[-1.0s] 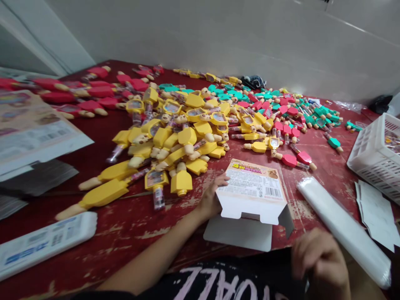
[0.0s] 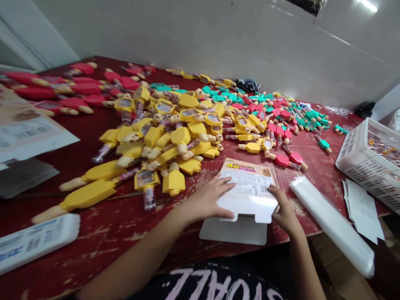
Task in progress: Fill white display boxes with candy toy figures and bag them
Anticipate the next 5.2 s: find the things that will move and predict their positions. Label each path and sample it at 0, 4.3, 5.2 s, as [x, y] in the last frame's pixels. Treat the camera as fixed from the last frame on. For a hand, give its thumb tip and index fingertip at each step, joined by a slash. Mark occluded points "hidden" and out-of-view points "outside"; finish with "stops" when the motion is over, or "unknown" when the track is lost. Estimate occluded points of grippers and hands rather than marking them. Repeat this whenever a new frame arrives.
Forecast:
white display box: [245, 197] [252, 147] [252, 147]
brown cardboard insert: hidden [249, 209] [263, 209]
left hand: [232, 215]/[234, 184] [226, 177]/[248, 179] [248, 194]/[247, 191]
right hand: [270, 209]/[267, 190] [255, 223]/[245, 217] [288, 213]/[303, 200]

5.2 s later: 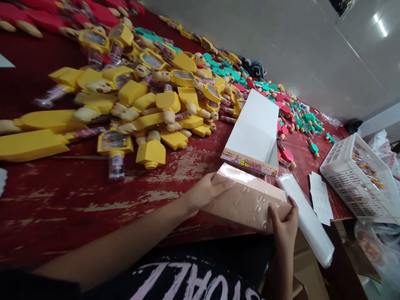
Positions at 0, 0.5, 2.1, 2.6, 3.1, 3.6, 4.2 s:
white display box: [253, 136] [253, 136] [265, 144] [254, 150] [244, 155] [266, 128] [250, 128]
brown cardboard insert: [250, 200] hidden [244, 188] [241, 184] [238, 179] [241, 181] [228, 182]
red candy toy figure: [288, 156] [288, 156] hidden hidden hidden hidden [298, 155]

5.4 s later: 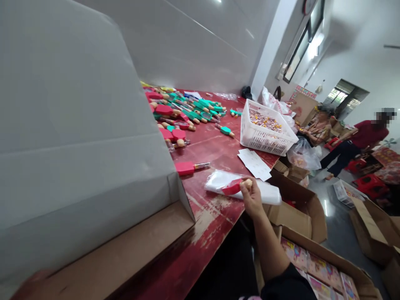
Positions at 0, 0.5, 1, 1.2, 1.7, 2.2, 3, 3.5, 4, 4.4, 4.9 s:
white display box: hidden hidden [60, 133] [55, 132] [26, 132] outside outside outside outside outside outside
red candy toy figure: [234, 187] [218, 213] [145, 272] [58, 290] [42, 261] outside outside outside outside hidden hidden
red candy toy figure: [185, 168] [185, 168] [185, 168] [185, 168] [185, 168] [185, 168] [181, 166] [172, 197] [82, 241] outside hidden
right hand: [242, 184]/[241, 179] [221, 205]/[223, 204] [168, 247]/[165, 254] [54, 293]/outside [3, 264]/[31, 245] outside [140, 160]/[150, 164] [142, 180]/[153, 185] outside [175, 164]/[176, 154] unknown

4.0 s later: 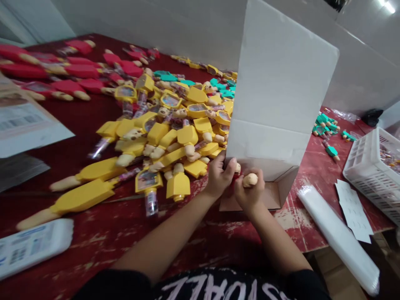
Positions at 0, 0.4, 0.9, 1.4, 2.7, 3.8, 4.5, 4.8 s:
white display box: [275, 121] [268, 128] [266, 146] [264, 137] [279, 119] [283, 133] stops
red candy toy figure: [249, 180] [236, 182] hidden hidden hidden [241, 183] stops
red candy toy figure: hidden hidden hidden [304, 163] [260, 215] [238, 202] [243, 197] [241, 195]
yellow candy toy figure: [148, 181] [148, 181] [148, 181] [148, 181] [148, 181] [149, 182] [292, 201] [263, 193]
left hand: [236, 158]/[233, 161] [244, 178]/[251, 168] [242, 174]/[244, 181] [242, 173]/[245, 180] [244, 175]/[248, 180] [155, 202]/[148, 185] [252, 198]/[250, 182] [245, 192]/[249, 186]
right hand: [239, 179]/[242, 178] [318, 172]/[318, 164] unknown

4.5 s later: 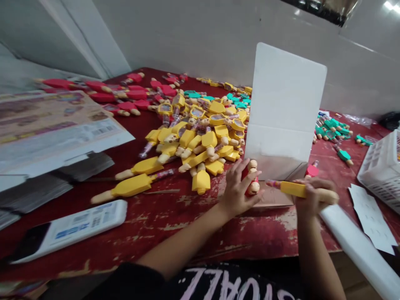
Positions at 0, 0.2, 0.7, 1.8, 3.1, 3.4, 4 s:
yellow candy toy figure: [295, 190] [270, 186] [269, 176] [271, 173] [271, 173] [271, 173] hidden
yellow candy toy figure: [132, 186] [132, 186] [132, 186] [271, 220] [267, 186] [277, 197] hidden
yellow candy toy figure: [148, 167] [148, 167] [148, 167] [148, 167] hidden [251, 203] [285, 204]
left hand: [260, 191]/[259, 175] [255, 186]/[259, 180] [223, 184]/[221, 168] [196, 193]/[181, 191] unknown
right hand: [307, 184]/[312, 189] [275, 178]/[279, 185] [271, 182]/[279, 178] [288, 194]/[264, 197] [262, 186]/[265, 184] [275, 226]/[292, 208] [290, 197]/[293, 203]

